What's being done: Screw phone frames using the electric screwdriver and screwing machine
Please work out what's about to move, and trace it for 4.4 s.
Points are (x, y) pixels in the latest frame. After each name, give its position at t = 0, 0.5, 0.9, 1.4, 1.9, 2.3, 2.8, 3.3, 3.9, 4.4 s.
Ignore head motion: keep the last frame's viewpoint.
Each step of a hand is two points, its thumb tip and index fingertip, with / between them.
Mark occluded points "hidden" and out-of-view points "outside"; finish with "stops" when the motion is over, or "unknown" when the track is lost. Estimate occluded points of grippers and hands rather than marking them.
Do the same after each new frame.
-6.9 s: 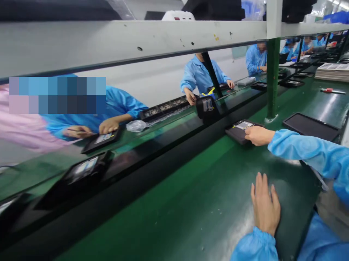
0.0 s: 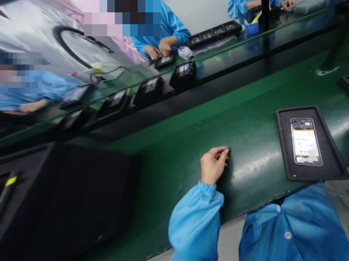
white electric screwdriver: outside outside outside outside outside (342, 93) (346, 84) (318, 74) (311, 79) outside
left hand: (230, 149)/(229, 147) (230, 142)/(227, 145) (228, 142)/(225, 143) (266, 135)/(257, 129) (299, 137)/(297, 125) (297, 135)/(295, 123) (302, 137)/(289, 120) (298, 137)/(288, 121) stops

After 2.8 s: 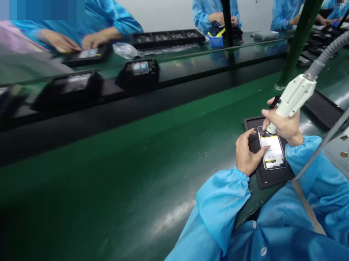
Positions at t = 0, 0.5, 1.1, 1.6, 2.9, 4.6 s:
white electric screwdriver: (292, 100) (273, 91) (268, 94) (320, 94) (300, 116) (300, 116)
black foam tray: (268, 152) (268, 152) (268, 152) (268, 152) (266, 149) outside
phone frame with white battery: (272, 149) (272, 149) (272, 149) (272, 149) (267, 146) outside
left hand: (268, 146)/(255, 130) (265, 146)/(255, 132) (265, 145)/(254, 132) (263, 145)/(254, 133) (248, 139)/(246, 133) unknown
right hand: (261, 108)/(269, 102) (253, 99)/(258, 95) (252, 103)/(256, 100) (282, 93)/(282, 89) outside/(344, 210) unknown

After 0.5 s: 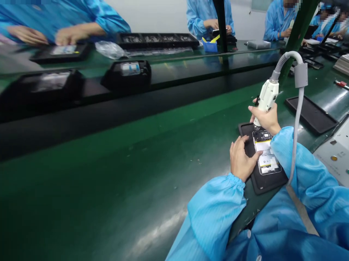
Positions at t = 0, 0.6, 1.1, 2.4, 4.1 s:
white electric screwdriver: (267, 99) (263, 101) (311, 103) (293, 123) (293, 123)
black foam tray: (263, 157) (263, 157) (263, 157) (260, 155) outside
left hand: (260, 152)/(249, 138) (259, 151)/(249, 138) (258, 151)/(249, 139) (243, 145)/(240, 139) unknown
right hand: (248, 106)/(253, 103) (247, 110)/(251, 107) (276, 101)/(276, 97) outside/(336, 213) unknown

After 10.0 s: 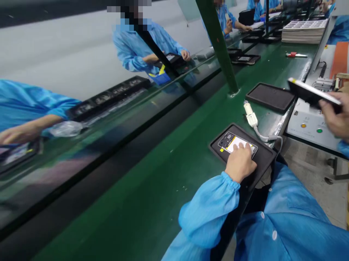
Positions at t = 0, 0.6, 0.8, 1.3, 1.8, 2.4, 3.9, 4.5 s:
phone frame with white battery: (238, 146) (182, 149) (217, 142) (306, 114) (343, 86) (341, 87) hidden hidden
phone frame with white battery: hidden (237, 149) (239, 151) (235, 147) (235, 147) (235, 147) (234, 152) (229, 150)
left hand: (250, 162)/(247, 149) (178, 158)/(175, 149) (209, 168)/(218, 148) (307, 149)/(316, 137) (237, 152)/(236, 143) (237, 152)/(236, 144) (219, 156)/(217, 144) (218, 157)/(217, 145)

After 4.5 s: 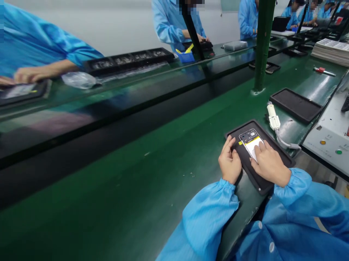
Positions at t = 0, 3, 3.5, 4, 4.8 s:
black foam tray: (265, 67) (265, 67) (265, 67) (265, 67) (251, 75)

